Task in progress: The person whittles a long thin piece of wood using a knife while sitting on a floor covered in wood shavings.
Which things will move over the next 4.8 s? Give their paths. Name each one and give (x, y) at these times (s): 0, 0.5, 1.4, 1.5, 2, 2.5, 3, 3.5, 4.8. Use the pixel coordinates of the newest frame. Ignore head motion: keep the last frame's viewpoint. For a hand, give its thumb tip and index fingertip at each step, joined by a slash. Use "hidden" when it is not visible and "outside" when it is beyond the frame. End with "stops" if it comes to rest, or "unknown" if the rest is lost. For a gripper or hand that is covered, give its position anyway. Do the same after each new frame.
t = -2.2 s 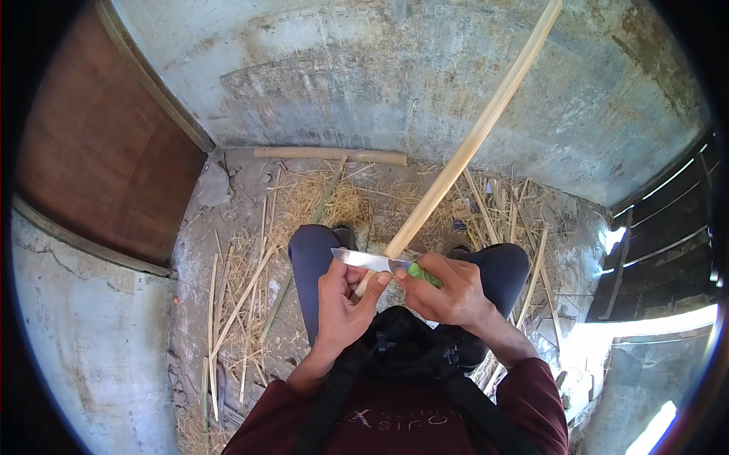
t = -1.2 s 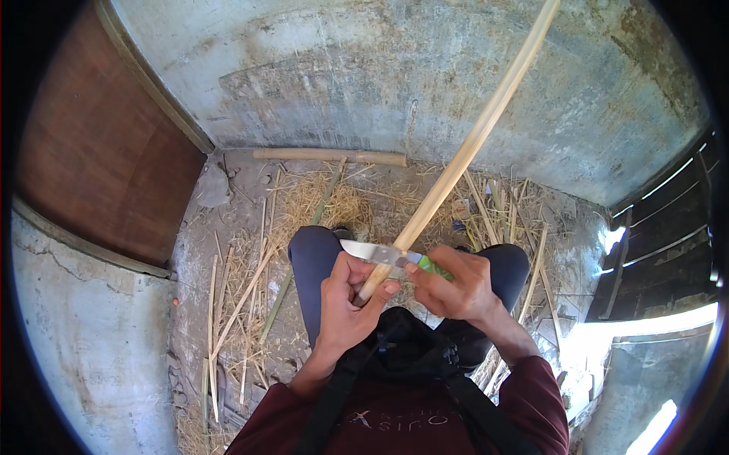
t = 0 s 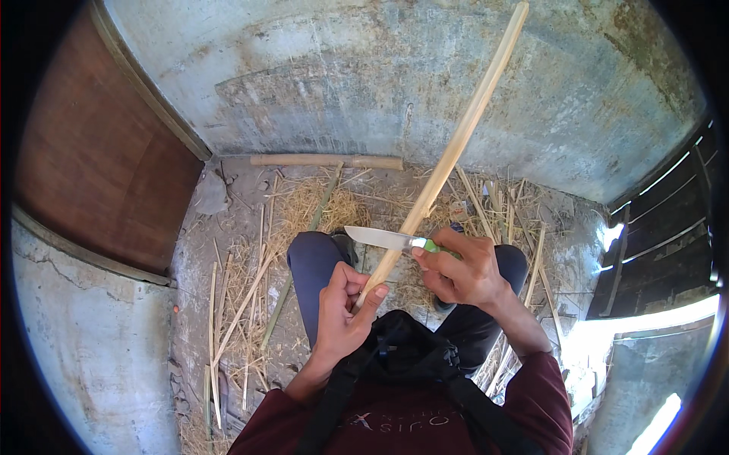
long pale bamboo strip: (433, 188) (432, 185) (423, 188) (426, 189) (423, 190) (422, 189) (417, 196) (435, 194) (428, 189)
green-handled knife: (404, 241) (408, 236) (394, 247) (394, 251) (391, 255) (407, 232) (426, 214) (418, 257) (412, 239)
left hand: (382, 285)/(362, 287) (382, 284)/(363, 288) (376, 283)/(361, 286) (379, 282)/(367, 284) (379, 282)/(366, 285) (376, 286)/(360, 290) (371, 290)/(355, 293) (387, 284)/(376, 277) (387, 272)/(375, 273)
right hand: (427, 263)/(415, 252) (431, 255)/(419, 246) (410, 267)/(410, 254) (413, 271)/(409, 261) (415, 276)/(399, 264) (436, 244)/(428, 236) (443, 228)/(442, 210) (431, 254)/(425, 244) (430, 229)/(424, 211)

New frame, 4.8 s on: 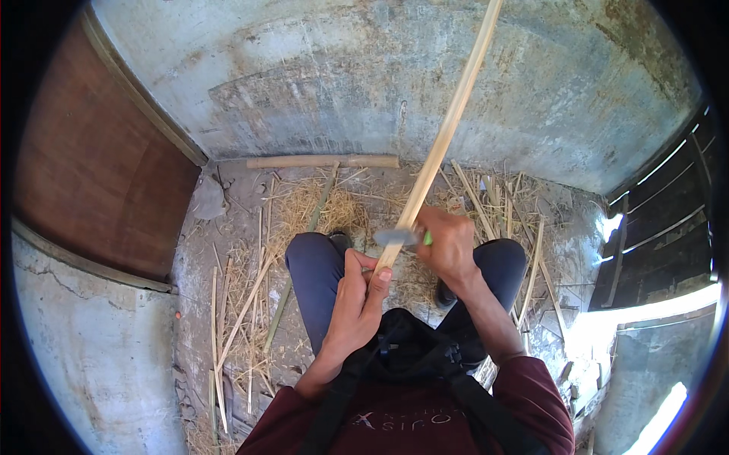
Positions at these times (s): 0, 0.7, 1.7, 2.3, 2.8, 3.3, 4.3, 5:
long pale bamboo strip: (423, 185) (435, 188) (440, 193) (429, 201) (425, 208) (413, 213) (377, 227) (370, 226)
green-handled knife: (409, 237) (424, 228) (438, 212) (459, 163) (478, 132) (466, 128) (492, 92) (465, 134)
left hand: (384, 271)/(372, 272) (390, 278)/(383, 285) (391, 288)/(380, 298) (382, 295)/(375, 304) (380, 299)/(372, 309) (375, 300)/(365, 310) (341, 312)/(333, 319) (342, 292)/(344, 303)
right hand: (427, 226)/(419, 208) (431, 227)/(426, 213) (449, 207)/(445, 196) (471, 169)/(465, 154) (487, 147)/(479, 135) (481, 137)/(470, 122) (497, 115)/(496, 113) (454, 137)/(439, 141)

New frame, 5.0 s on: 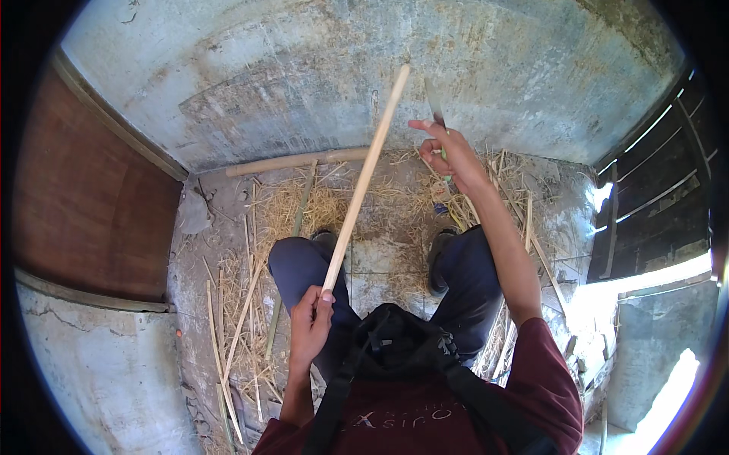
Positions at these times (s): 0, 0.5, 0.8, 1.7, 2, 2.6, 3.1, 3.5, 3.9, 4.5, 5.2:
long pale bamboo strip: (350, 224) (385, 223) (386, 219) (402, 202) (394, 199) (380, 204) (377, 199) (376, 200) (368, 213) (372, 215) (358, 219)
green-handled knife: (439, 118) (456, 130) (455, 137) (406, 231) (407, 221) (378, 242) (372, 247) (377, 222) (378, 198) (383, 193) (394, 116)
left hand: (329, 294)/(333, 305) (344, 300)/(343, 299) (361, 281)/(364, 264) (373, 272)/(390, 258) (369, 271)/(382, 244) (374, 264)/(356, 259) (372, 261)/(359, 256) (372, 259)/(357, 255) (364, 261)/(349, 259) (365, 269)/(351, 266) (348, 286)/(337, 285)
right hand: (427, 123)/(413, 128) (434, 134)/(414, 151) (427, 142)/(409, 158) (415, 228)/(415, 221) (417, 222)/(417, 215) (398, 242)/(395, 233) (388, 241)/(382, 232) (387, 217)/(390, 212) (392, 197)/(386, 189) (393, 183)/(393, 178) (403, 121)/(403, 120)

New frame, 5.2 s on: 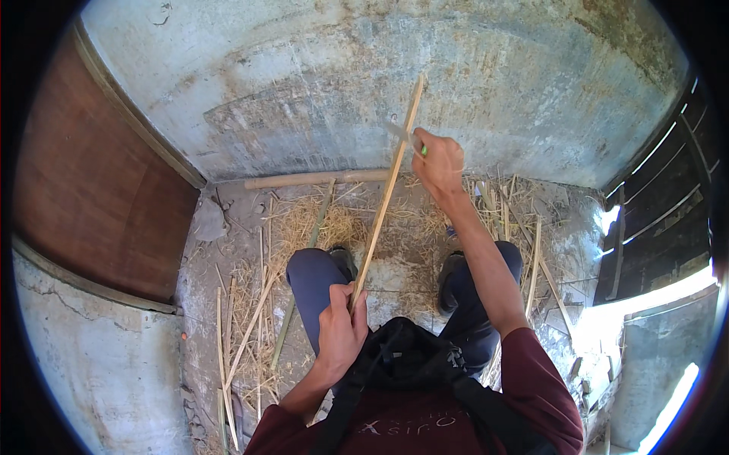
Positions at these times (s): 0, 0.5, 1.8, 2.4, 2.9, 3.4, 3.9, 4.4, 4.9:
long pale bamboo strip: (375, 233) (373, 238) (347, 244) (365, 243) (391, 237) (391, 232) (405, 229) (401, 226) (401, 225)
green-handled knife: (410, 139) (421, 97) hidden hidden hidden (538, 199) (404, 256) (393, 260) (390, 267)
left hand: (363, 295)/(352, 294) (356, 306)/(346, 305) (340, 289)/(338, 294) (350, 292)/(350, 295) (362, 293)/(367, 296) (367, 288)/(363, 291) (382, 286)/(375, 286) (370, 277)/(373, 282) (376, 278)/(379, 267)
right hand: (419, 143)/(419, 143) (430, 112)/(425, 108) (557, 229)/(559, 224) (504, 328)/(504, 334) (515, 296)/(520, 298) (530, 196)/(533, 191) (415, 274)/(417, 258) (408, 277)/(405, 267) (405, 281)/(403, 278)

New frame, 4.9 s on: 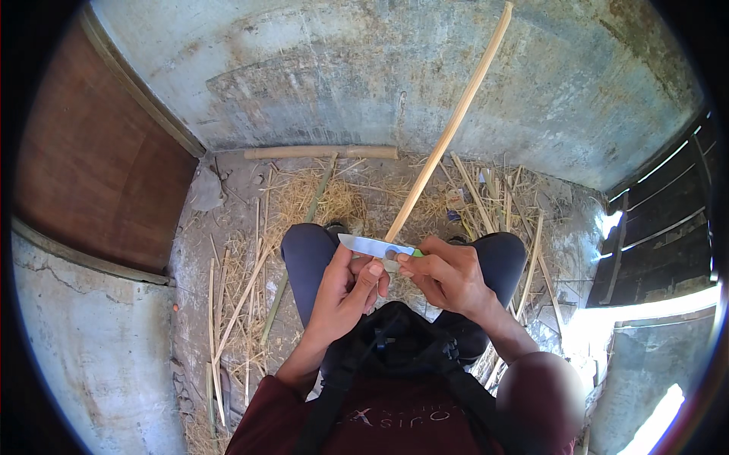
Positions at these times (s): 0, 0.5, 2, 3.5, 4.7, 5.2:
left hand: (376, 261)/(380, 250) (376, 264)/(378, 258) (372, 263)/(388, 258) (370, 262)/(383, 251) (372, 257)/(376, 264) (370, 254)/(373, 264)
right hand: (407, 267)/(406, 263) (406, 276)/(399, 266) (409, 278)/(401, 267) (405, 281)/(392, 269) stops

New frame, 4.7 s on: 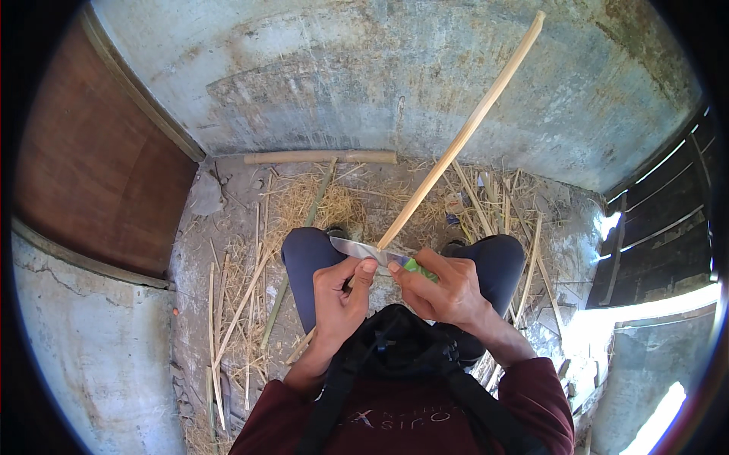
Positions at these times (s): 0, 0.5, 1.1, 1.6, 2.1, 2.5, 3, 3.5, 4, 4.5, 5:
long pale bamboo strip: (410, 208) (411, 208) (412, 211) (405, 225) (410, 220) (411, 228) (408, 225) (407, 224) (401, 229) (385, 238) (359, 233)
green-handled knife: (388, 258) (387, 257) (390, 258) (429, 213) (411, 229) (425, 216) (451, 184) (449, 178) (463, 151) (513, 115) (531, 155)
left hand: (373, 259)/(376, 267) (371, 257)/(374, 267) (374, 264)/(378, 267) (375, 268)/(379, 267) (371, 270)/(379, 268) (372, 273)/(377, 267) (368, 273)/(373, 271) (366, 278)/(369, 274) (362, 282)/(364, 279) (345, 289)/(352, 290) (329, 277)/(335, 278)
right hand: (406, 281)/(392, 268) (405, 280)/(391, 268) (411, 279)/(395, 267) (439, 246)/(429, 232) (434, 249)/(419, 237) (444, 241)/(434, 233) (468, 211)/(460, 200) (474, 200)/(467, 190) (480, 175)/(474, 170) (517, 129)/(518, 127) (530, 164)/(534, 153)

